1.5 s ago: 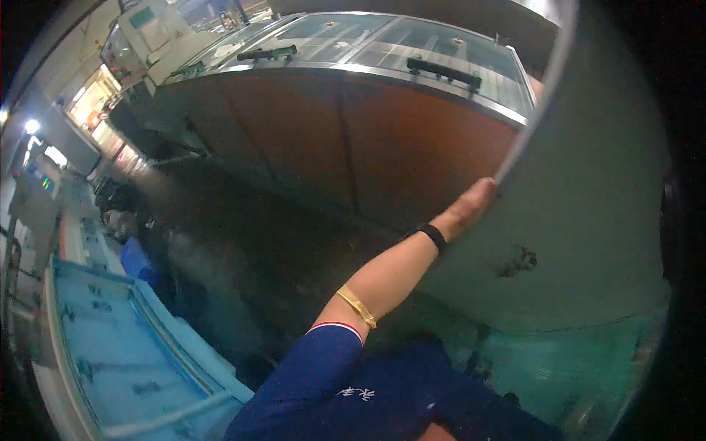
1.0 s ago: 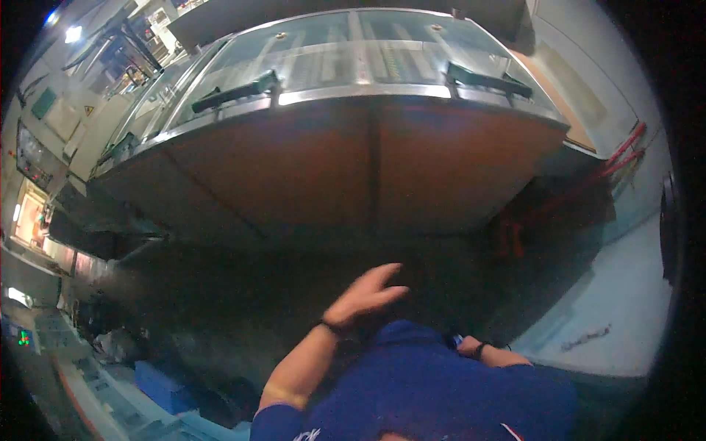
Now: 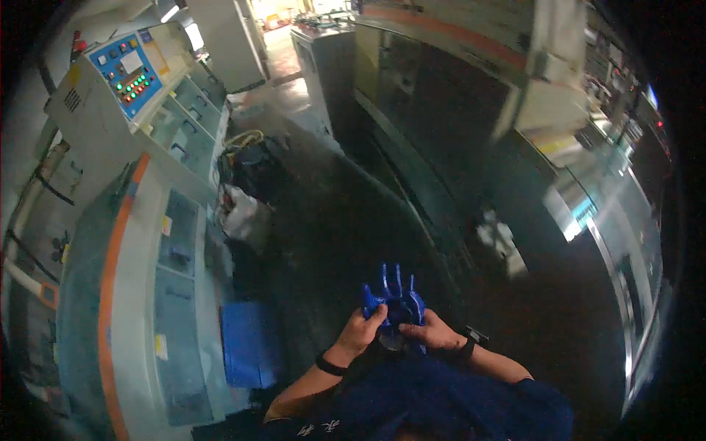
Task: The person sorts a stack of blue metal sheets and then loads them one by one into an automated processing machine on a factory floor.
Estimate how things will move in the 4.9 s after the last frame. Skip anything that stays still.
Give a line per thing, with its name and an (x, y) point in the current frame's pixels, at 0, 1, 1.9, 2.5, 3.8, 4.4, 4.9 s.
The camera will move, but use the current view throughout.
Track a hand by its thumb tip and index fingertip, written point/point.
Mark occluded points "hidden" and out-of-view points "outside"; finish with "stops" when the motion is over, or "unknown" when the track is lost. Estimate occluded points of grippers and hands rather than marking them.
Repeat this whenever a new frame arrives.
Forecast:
blue and white work gloves: (394, 305) (292, 94) (278, 65) (280, 58) (291, 39) (294, 43) (283, 41)
left hand: (384, 306)/(388, 310) (286, 98)/(283, 100) (268, 119)/(267, 122) (267, 81)/(267, 83) (268, 34)/(268, 34) (286, 19)/(287, 20) (306, 21)/(307, 21)
right hand: (400, 328)/(394, 317) (290, 95)/(290, 94) (277, 65)/(277, 67) (279, 57)/(280, 58) (290, 39)/(291, 39) (292, 43)/(294, 44) (284, 41)/(286, 42)

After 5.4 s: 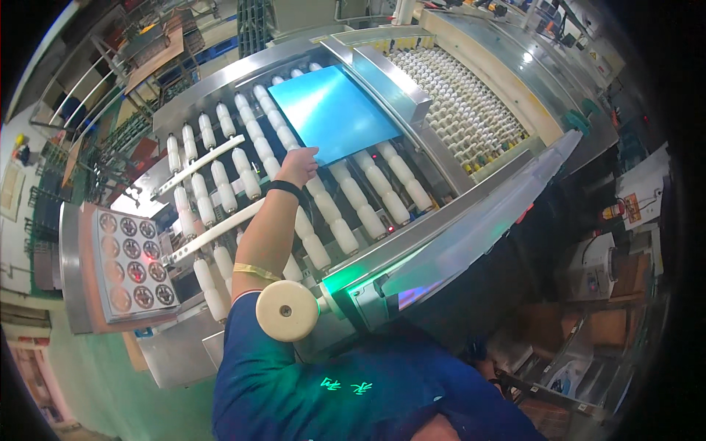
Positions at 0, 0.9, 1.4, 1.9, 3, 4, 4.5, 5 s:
blue and white work gloves: (483, 306) (491, 303) (529, 283) (540, 299) (543, 264) (538, 246) (532, 226) (520, 239)
blue metal sheet: (331, 112) (76, 72) (504, 31) (490, 104) (518, 94) (518, 94) hidden hidden
blue metal sheet: hidden (420, 98) (420, 98) (420, 98) (425, 86) (453, 80) stops
left hand: (316, 148)/(315, 153) (17, 330)/(18, 300) (449, 49)/(436, 40) (446, 125)/(445, 129) (452, 105)/(429, 99) (536, 126)/(525, 113) (443, 288)/(427, 298) (413, 296)/(393, 302)
right hand: (469, 356)/(472, 340) (490, 297)/(488, 295) (526, 278)/(522, 270) (538, 303)/(538, 289) (547, 272)/(544, 268) (543, 254)/(534, 247) (536, 232)/(530, 228) (525, 251)/(523, 250)

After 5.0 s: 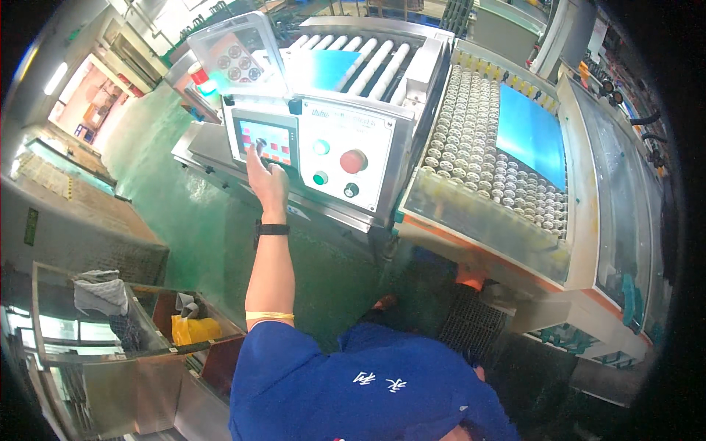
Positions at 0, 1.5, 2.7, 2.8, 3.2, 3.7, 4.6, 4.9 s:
blue and white work gloves: (473, 359) (471, 375) (313, 265) (314, 258) (344, 264) (276, 253) (279, 249) (284, 253)
left hand: (268, 165)/(250, 143) (444, 271)/(449, 258) (176, 229)/(178, 222) (173, 216)/(175, 210) (173, 136)/(173, 130) (196, 93)/(196, 86) stops
right hand: (463, 373)/(464, 371) (466, 379)/(467, 373) (313, 270)/(318, 257) (316, 265)/(321, 252) (340, 274)/(344, 274) (271, 253)/(284, 250) (270, 252)/(279, 243) (273, 257)/(286, 248)

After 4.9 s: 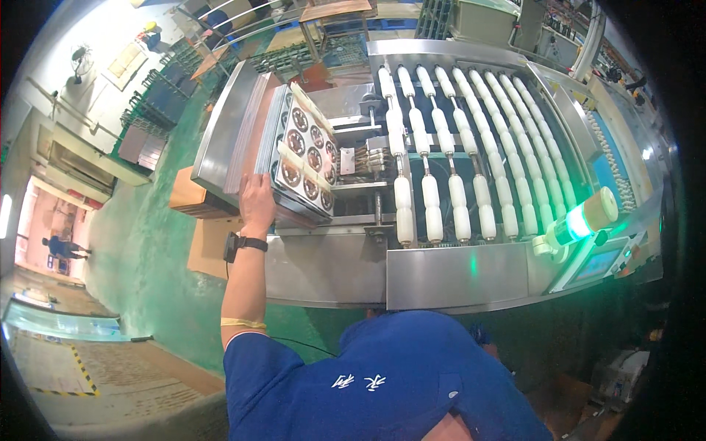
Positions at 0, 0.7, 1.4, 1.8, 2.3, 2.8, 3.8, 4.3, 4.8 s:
blue and white work gloves: (481, 335) (484, 331) (469, 336) (471, 330) (461, 341) (472, 347) (445, 408) (494, 347) (469, 283)
left hand: (268, 188)/(268, 176) (278, 187)/(269, 174) (263, 179)/(257, 179) (249, 186)/(244, 181) (267, 175)/(260, 177) (274, 171)/(265, 168) (272, 173)/(265, 163) (267, 185)/(261, 168) (268, 187)/(264, 170)
right hand: (473, 346)/(477, 329) (477, 331)/(480, 324) (462, 339)/(465, 334) (462, 331)/(467, 326) (455, 344)/(456, 344) (466, 349)/(469, 348) (448, 404)/(449, 399) (486, 360)/(505, 345) (467, 301)/(488, 281)

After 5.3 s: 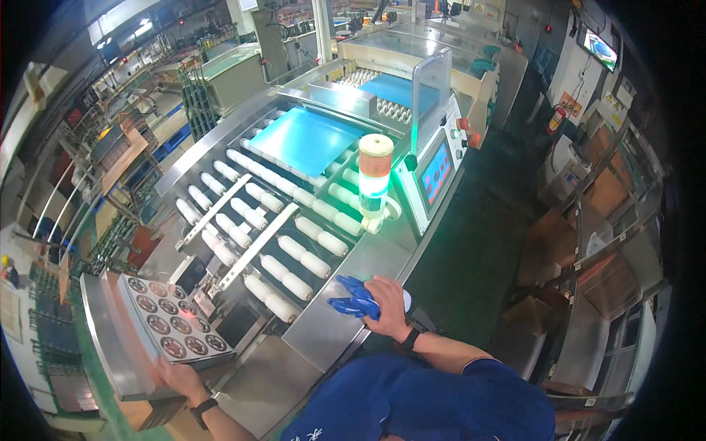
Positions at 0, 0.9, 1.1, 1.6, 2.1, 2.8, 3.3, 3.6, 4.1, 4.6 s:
blue and white work gloves: (359, 300) (359, 300) (359, 300) (360, 301) (365, 299) (365, 298) (365, 298) (366, 297) (414, 315) (422, 291)
left hand: (173, 367)/(160, 357) (173, 368)/(160, 359) (174, 369)/(160, 359) (173, 368)/(160, 358) (180, 365)/(166, 354) (182, 362)/(168, 350) (180, 360)/(167, 351) (189, 349)/(176, 336) (436, 332)/(380, 297) (401, 277)/(377, 281)

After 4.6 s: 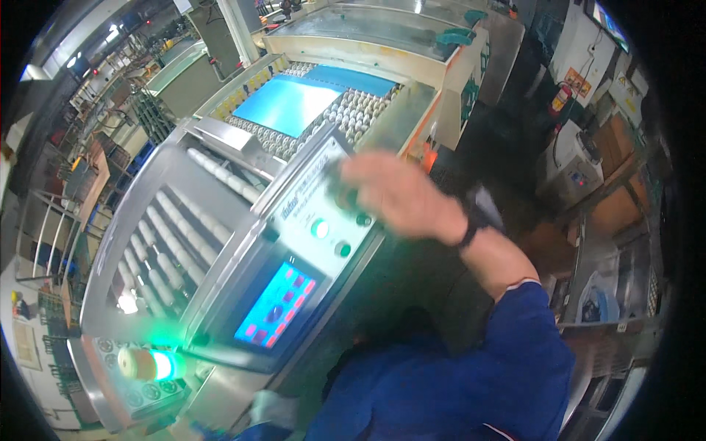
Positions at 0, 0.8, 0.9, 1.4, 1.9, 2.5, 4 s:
blue and white work gloves: (263, 419) hidden hidden hidden (428, 250) (596, 286) hidden
blue metal sheet: (351, 79) (344, 70) (346, 68) (363, 70) hidden hidden hidden
left hand: (226, 415)/(221, 401) (279, 292)/(267, 306) (282, 288)/(270, 301) (318, 311)/(297, 315) (435, 242)/(407, 234) (497, 233)/(482, 222) (144, 410)/(133, 407)
right hand: (369, 203)/(357, 176) (362, 92)/(366, 80) (365, 90)/(368, 79) (366, 97)/(371, 87) (450, 284)/(421, 253) (599, 281)/(597, 287) (240, 381)/(236, 382)

